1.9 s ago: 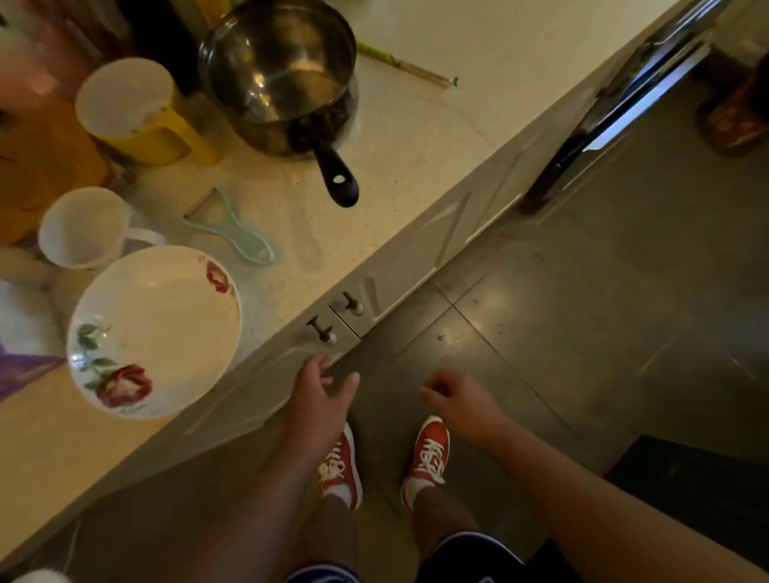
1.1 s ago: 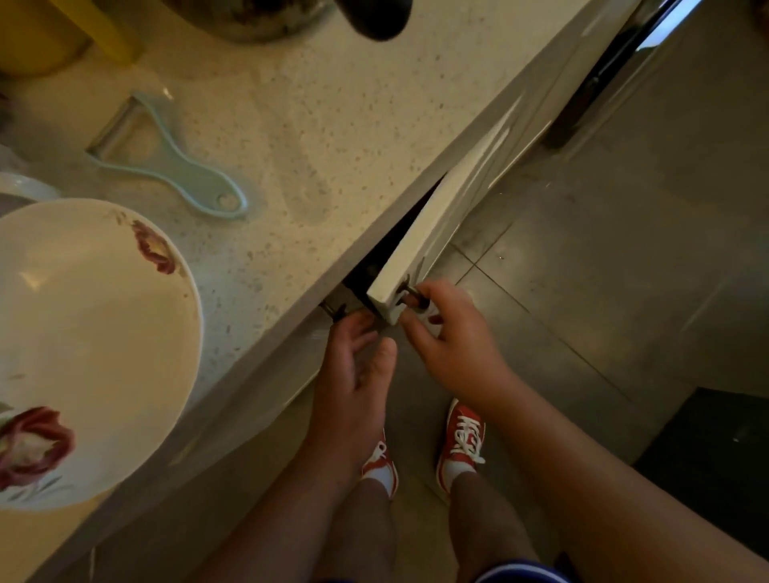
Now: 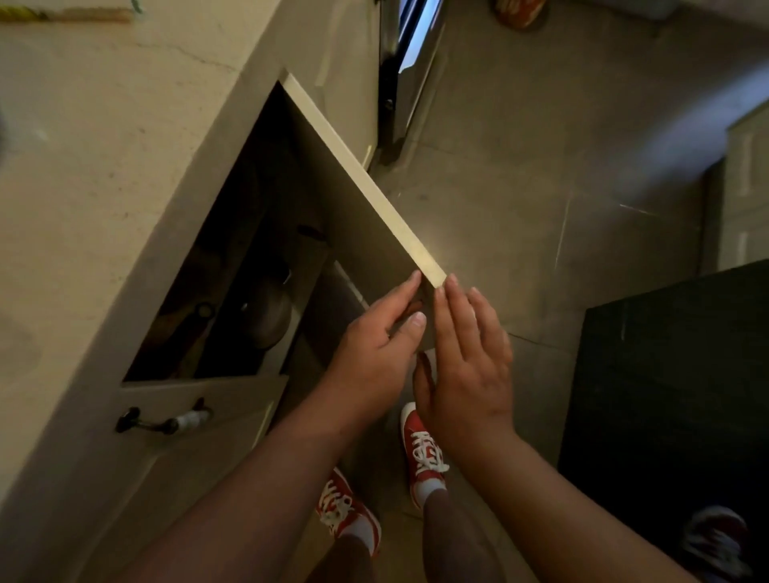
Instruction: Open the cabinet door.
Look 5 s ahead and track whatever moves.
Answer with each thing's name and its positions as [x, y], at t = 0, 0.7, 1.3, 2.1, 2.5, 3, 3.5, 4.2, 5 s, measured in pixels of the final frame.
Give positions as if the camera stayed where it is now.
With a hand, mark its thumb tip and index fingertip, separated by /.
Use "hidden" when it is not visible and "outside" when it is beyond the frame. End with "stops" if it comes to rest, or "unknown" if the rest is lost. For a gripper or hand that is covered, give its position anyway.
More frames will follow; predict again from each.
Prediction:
white cabinet door: [356, 226] [441, 201] [419, 150] [357, 219] stops
white cabinet door: [162, 499] [162, 499] [162, 499] [162, 499] outside outside outside outside outside
left hand: [421, 315]/[420, 268] [435, 221]/[456, 149] [429, 190]/[417, 145] [165, 438]/[133, 428] [170, 496]/[119, 479] [203, 539]/[200, 519] [258, 575]/outside outside outside
right hand: [422, 348]/[447, 291] [495, 254]/[537, 182] [506, 170]/[540, 105] [183, 423]/[151, 385] [219, 450]/[179, 411] [251, 446]/[252, 463] [296, 546]/[289, 557] outside outside

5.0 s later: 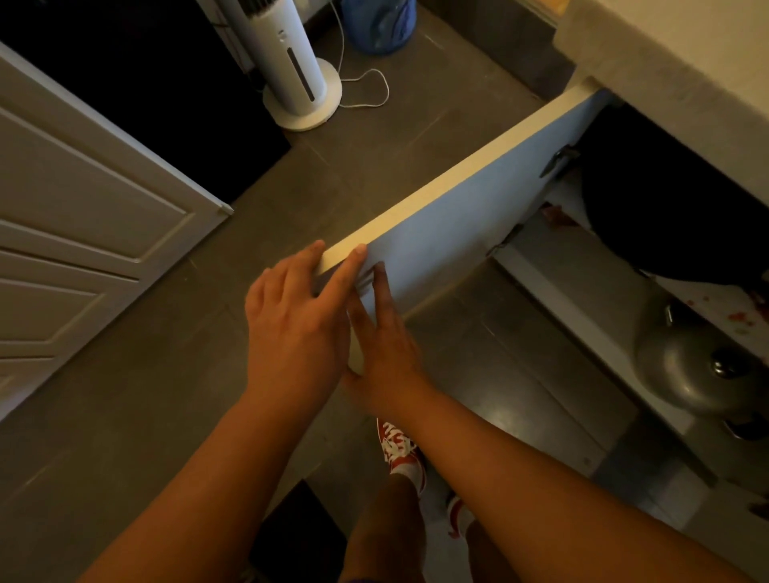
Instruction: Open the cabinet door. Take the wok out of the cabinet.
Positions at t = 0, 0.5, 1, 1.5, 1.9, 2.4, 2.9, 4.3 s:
white cabinet door: [463, 216] [424, 224] [424, 224] [424, 224] [424, 224] [424, 224] [424, 224] hidden
black wok with wooden handle: [667, 204] [667, 204] [667, 204] [669, 243] [646, 232] [660, 251] [688, 369] hidden
left hand: [345, 303]/[344, 249] [449, 342]/[444, 315] [695, 392]/[689, 398] [756, 328]/[750, 349] [725, 319]/[728, 325] [688, 357]/[698, 368] [663, 545]/outside unknown
right hand: [321, 354]/[348, 273] [449, 363]/[461, 311] outside outside [694, 369]/[698, 368] [653, 402]/[656, 410] outside unknown

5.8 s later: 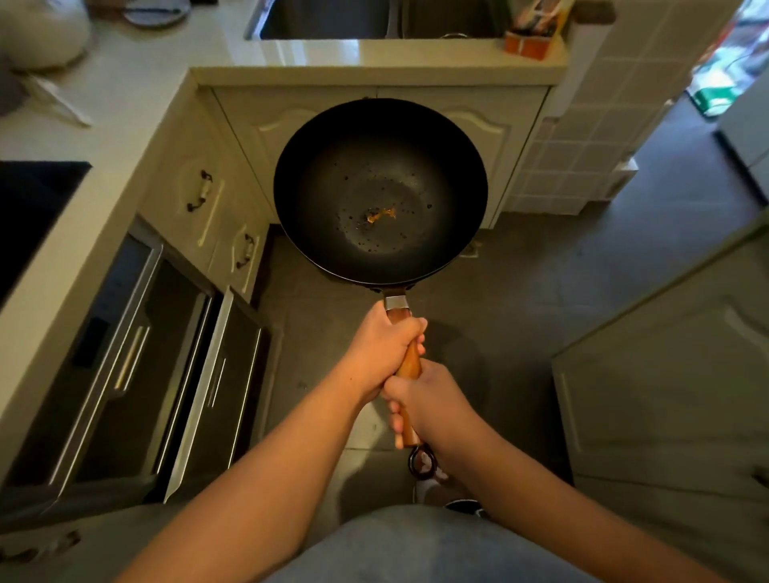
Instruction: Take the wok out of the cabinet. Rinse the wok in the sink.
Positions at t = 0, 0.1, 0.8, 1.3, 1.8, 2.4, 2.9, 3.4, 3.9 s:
black wok with wooden handle: [381, 192] [388, 157] [298, 32] outside outside outside outside outside [327, 6]
left hand: [422, 317]/[413, 311] [430, 281]/[421, 278] [348, 130]/[345, 132] [325, 55]/[323, 52] [335, 9]/[336, 7] [328, 8]/[327, 11] unknown
right hand: [389, 398]/[384, 399] [400, 352]/[399, 352] [327, 164]/[324, 155] [303, 70]/[300, 69] [321, 10]/[321, 9] outside [293, 5]/[291, 4] [296, 12]/[299, 25] outside

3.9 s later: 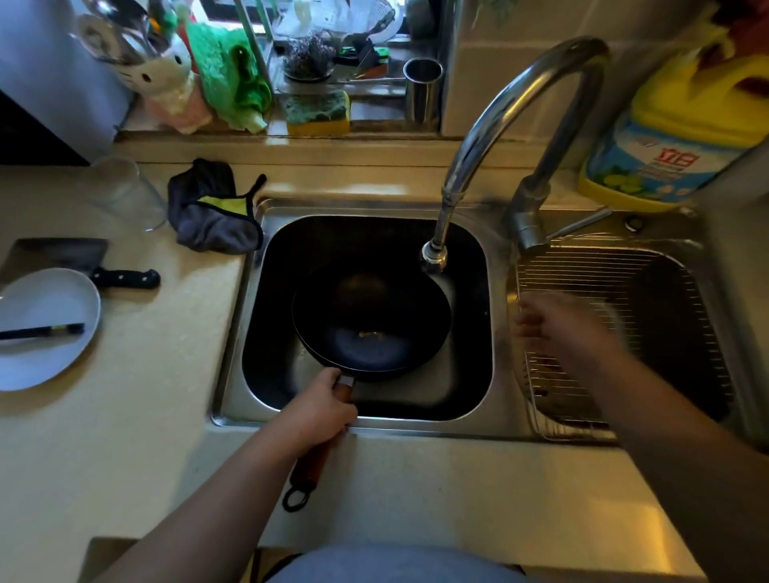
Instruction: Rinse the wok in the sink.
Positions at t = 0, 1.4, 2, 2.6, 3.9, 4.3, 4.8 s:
black wok with wooden handle: [371, 315] [375, 318] [371, 320] [372, 324] [367, 339] [387, 336] [373, 305]
left hand: [351, 414]/[345, 374] [348, 399]/[338, 380] [371, 386]/[372, 388] [429, 399]/[419, 409] [455, 426]/[450, 428] [461, 434]/[461, 433] [464, 428]/[457, 415]
right hand: [522, 297]/[513, 306] [575, 220]/[578, 224] [362, 423]/[360, 462] [392, 462]/[388, 453] [455, 532]/[446, 499] [449, 518]/[436, 489] [468, 513]/[448, 476]

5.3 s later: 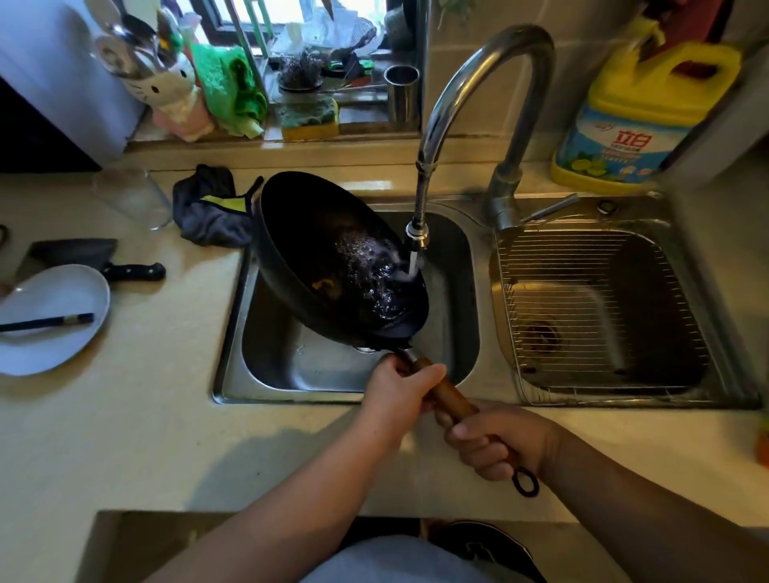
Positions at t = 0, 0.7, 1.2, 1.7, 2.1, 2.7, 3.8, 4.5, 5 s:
black wok with wooden handle: [341, 261] [377, 297] [337, 313] [331, 302] [354, 276] [385, 271] [369, 284] [406, 301] [386, 311]
left hand: [440, 365]/[428, 364] [439, 358]/[440, 368] [411, 341]/[422, 350] [425, 334]/[428, 346] [425, 321]/[442, 340] [454, 287]/[460, 306] [422, 311]/[433, 322] [480, 376]/[479, 384] [461, 357]/[462, 369]
right hand: [452, 439]/[446, 425] [432, 410]/[416, 405] [415, 384]/[413, 384] [413, 379]/[417, 368] [402, 371]/[402, 371] [428, 297]/[426, 310] [427, 371]/[431, 358] [494, 462]/[484, 425] [479, 441]/[470, 416]

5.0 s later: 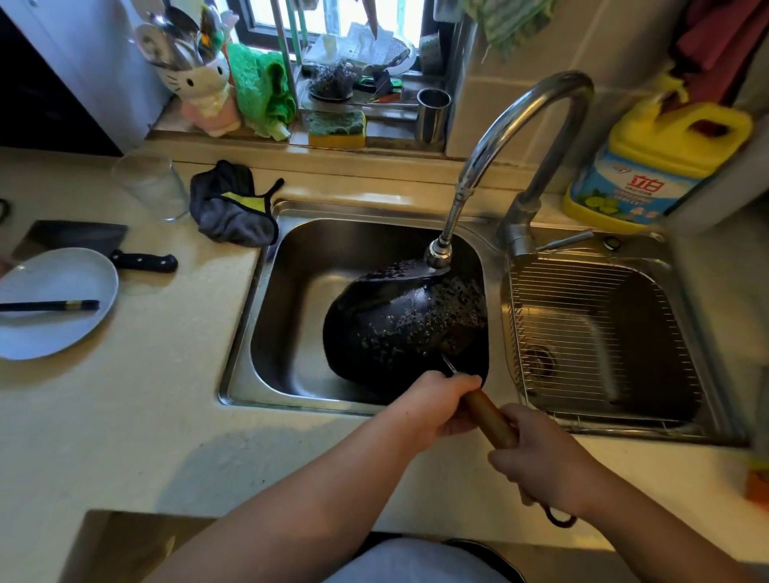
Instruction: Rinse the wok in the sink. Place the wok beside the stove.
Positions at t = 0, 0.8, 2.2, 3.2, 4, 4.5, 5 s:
black wok with wooden handle: [406, 325] [387, 292] [404, 287] [312, 278] [32, 523] hidden hidden
metal faucet lever: [566, 242] [566, 242] [567, 234] [574, 271] hidden hidden hidden
left hand: [477, 377]/[476, 388] [462, 344]/[462, 359] [441, 352]/[443, 355] [421, 393]/[406, 390] [284, 499]/[282, 510] outside unknown
right hand: [495, 461]/[486, 436] [452, 400]/[452, 395] [578, 220]/[566, 231] [389, 534]/[393, 509] outside outside unknown

